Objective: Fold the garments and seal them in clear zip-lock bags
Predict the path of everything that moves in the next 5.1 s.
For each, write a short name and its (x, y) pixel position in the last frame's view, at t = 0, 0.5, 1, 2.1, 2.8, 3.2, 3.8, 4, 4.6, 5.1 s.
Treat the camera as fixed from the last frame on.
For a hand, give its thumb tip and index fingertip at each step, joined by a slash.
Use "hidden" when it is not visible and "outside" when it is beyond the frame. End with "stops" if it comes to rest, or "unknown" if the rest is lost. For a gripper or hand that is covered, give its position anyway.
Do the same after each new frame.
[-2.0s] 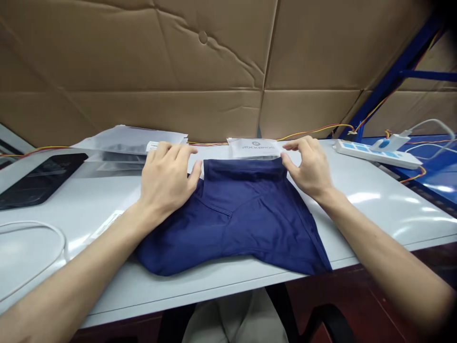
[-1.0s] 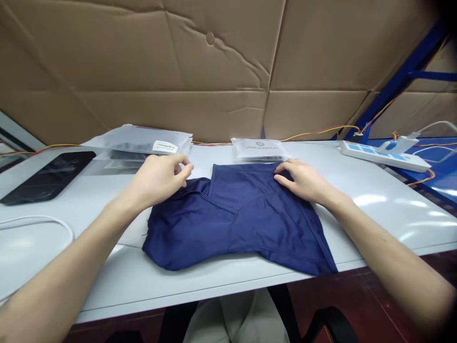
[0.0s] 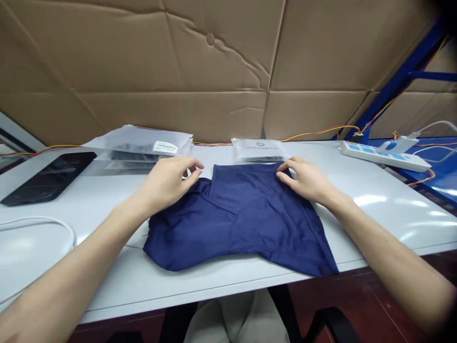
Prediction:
navy blue garment: (240, 216) (240, 217) (237, 219) (237, 218) (240, 200) (240, 199) (241, 197) (241, 199) (238, 188) (234, 186)
left hand: (200, 172)/(202, 173) (209, 181)/(212, 179) (210, 181)/(211, 186) (215, 182)/(217, 181) (218, 184)/(221, 177) (218, 186)/(221, 180) (187, 220)/(186, 218) (167, 245)/(172, 238) (170, 197)/(168, 198) (185, 177)/(184, 172)
right hand: (278, 174)/(278, 175) (276, 177)/(274, 178) (279, 169)/(275, 167) (287, 175)/(286, 178) (282, 173)/(277, 172) (282, 173)/(277, 172) (306, 188)/(301, 188) (312, 233)/(308, 224) (307, 187)/(305, 189) (286, 170)/(284, 174)

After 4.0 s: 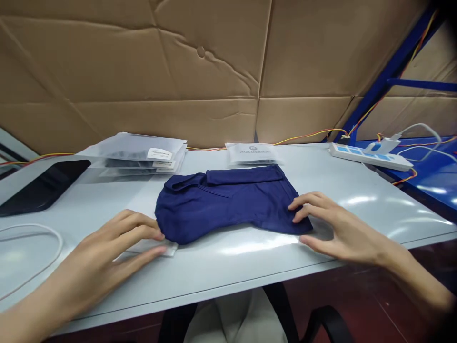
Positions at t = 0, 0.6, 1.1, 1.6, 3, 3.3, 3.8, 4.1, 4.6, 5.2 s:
navy blue garment: (233, 203) (231, 192) (227, 190) (226, 190) (226, 191) (226, 191) (226, 191) (226, 191) (224, 191) (258, 187)
left hand: (160, 250)/(165, 243) (163, 203)/(162, 204) (178, 183)/(178, 178) (183, 189)/(183, 186) (176, 184)/(173, 192) (174, 182)/(166, 185) (174, 182)/(168, 185) (175, 183)/(166, 175) (181, 170)/(170, 160) (252, 172)/(248, 166)
right hand: (301, 233)/(296, 225) (295, 189)/(294, 191) (277, 174)/(275, 177) (273, 180)/(276, 184) (274, 181)/(276, 184) (272, 177)/(275, 177) (272, 174)/(277, 169) (271, 175)/(273, 166) (273, 174)/(273, 165) (274, 173)/(274, 161)

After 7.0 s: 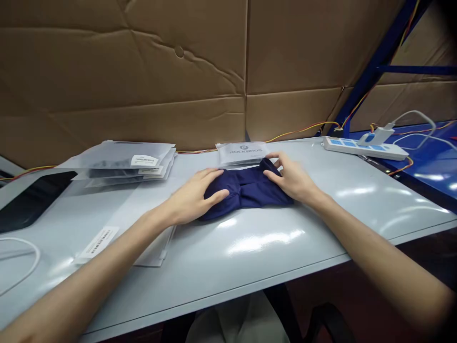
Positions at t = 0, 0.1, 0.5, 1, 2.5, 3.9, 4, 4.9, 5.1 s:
navy blue garment: (244, 191) (243, 191) (245, 189) (230, 190) (255, 202) (207, 203) (206, 204) (202, 193) (202, 195)
frosted zip-lock bag with barcode label: (132, 229) (132, 229) (132, 229) (132, 229) (173, 194) (183, 175) (180, 174) (170, 169) (172, 171)
left hand: (229, 191)/(224, 172) (218, 190)/(215, 172) (211, 205)/(207, 179) (219, 203)/(214, 178) (197, 195)/(200, 192) (184, 196)/(184, 199) (181, 195)/(182, 198) (189, 204)/(183, 189) (188, 207)/(181, 194)
right hand: (265, 172)/(266, 159) (265, 170)/(267, 157) (268, 166)/(270, 155) (223, 161)/(228, 147) (249, 189)/(246, 187) (210, 205)/(200, 194) (208, 207)/(196, 194) (219, 194)/(219, 175) (220, 199)/(218, 179)

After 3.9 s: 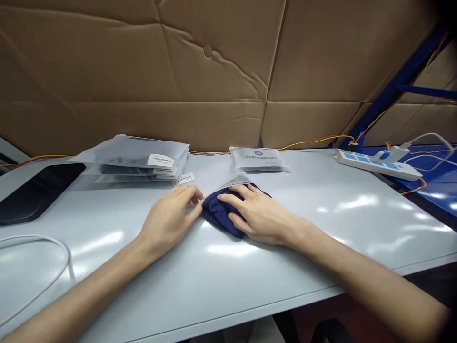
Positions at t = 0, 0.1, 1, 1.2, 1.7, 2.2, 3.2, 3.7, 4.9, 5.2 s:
navy blue garment: (226, 211) (224, 211) (219, 198) (219, 201) (217, 197) (218, 192) (209, 190) (214, 199) (220, 211) (198, 236)
frosted zip-lock bag with barcode label: (213, 183) (210, 182) (205, 177) (206, 179) (206, 189) (207, 196) (192, 193) (204, 202) (204, 233) (200, 250)
frosted zip-lock bag with logo: (258, 159) (258, 159) (258, 159) (258, 159) (258, 159) (258, 159) (258, 159) (258, 159) (257, 161) (257, 171)
left hand: (201, 201)/(200, 203) (199, 200)/(199, 202) (207, 210)/(199, 192) (205, 213)/(196, 197) (197, 210)/(198, 206) (192, 229)/(212, 215) (201, 223)/(207, 230) (205, 239)/(214, 252) (244, 227)/(237, 193) (199, 200)/(202, 200)
right hand: (230, 213)/(218, 200) (227, 215)/(214, 200) (237, 201)/(236, 181) (238, 207)/(235, 185) (234, 202)/(238, 191) (251, 187)/(247, 183) (231, 211)/(230, 217) (254, 183)/(253, 189) (267, 172)/(268, 166) (268, 170)/(271, 177)

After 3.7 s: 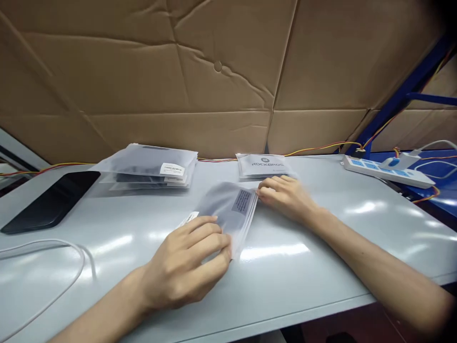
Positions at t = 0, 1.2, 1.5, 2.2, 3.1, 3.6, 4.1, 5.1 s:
navy blue garment: (225, 208) (230, 218) (209, 243) (195, 226) hidden hidden hidden hidden
frosted zip-lock bag with barcode label: (221, 214) (216, 243) (212, 258) (198, 234) (142, 156) stops
frosted zip-lock bag with logo: (265, 167) (265, 168) (266, 178) (266, 180) (262, 185) (240, 219) (251, 247) (251, 235)
left hand: (220, 249)/(229, 262) (254, 236)/(246, 200) (210, 208)/(212, 207) (174, 189)/(169, 197) (127, 123)/(113, 120) (245, 202)/(243, 184) (256, 235)/(260, 214) (270, 240)/(256, 205)
right hand: (262, 191)/(262, 196) (275, 179)/(276, 172) (276, 178)/(279, 184) (276, 180)/(275, 178) (270, 185)/(268, 181) (255, 202)/(251, 204) (266, 189)/(264, 192) (264, 196)/(268, 203)

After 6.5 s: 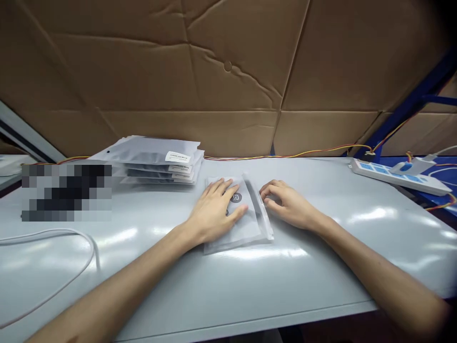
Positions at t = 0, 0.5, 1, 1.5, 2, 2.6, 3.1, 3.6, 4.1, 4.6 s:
frosted zip-lock bag with logo: (237, 213) (237, 216) (242, 216) (240, 215) (230, 216) (202, 219) (185, 223) (179, 220) stops
black garment: (244, 210) (246, 214) (251, 215) (257, 207) (271, 192) (266, 188) (249, 206) (263, 201) (259, 199) (261, 197)
left hand: (245, 205)/(239, 186) (247, 210)/(241, 190) (251, 210)/(245, 192) (249, 209)/(240, 185) (239, 213)/(235, 189) (233, 204)/(224, 201) (219, 199)/(213, 200) (235, 207)/(239, 203) (236, 204)/(238, 200) (234, 201)/(243, 198)
right hand: (265, 201)/(262, 204) (260, 197)/(259, 198) (254, 199)/(260, 206) (256, 198)/(266, 206) (282, 184)/(289, 189) (251, 190)/(263, 188) (255, 186)/(259, 194) (283, 184)/(284, 188) (281, 185)/(279, 189) (280, 187)/(278, 187)

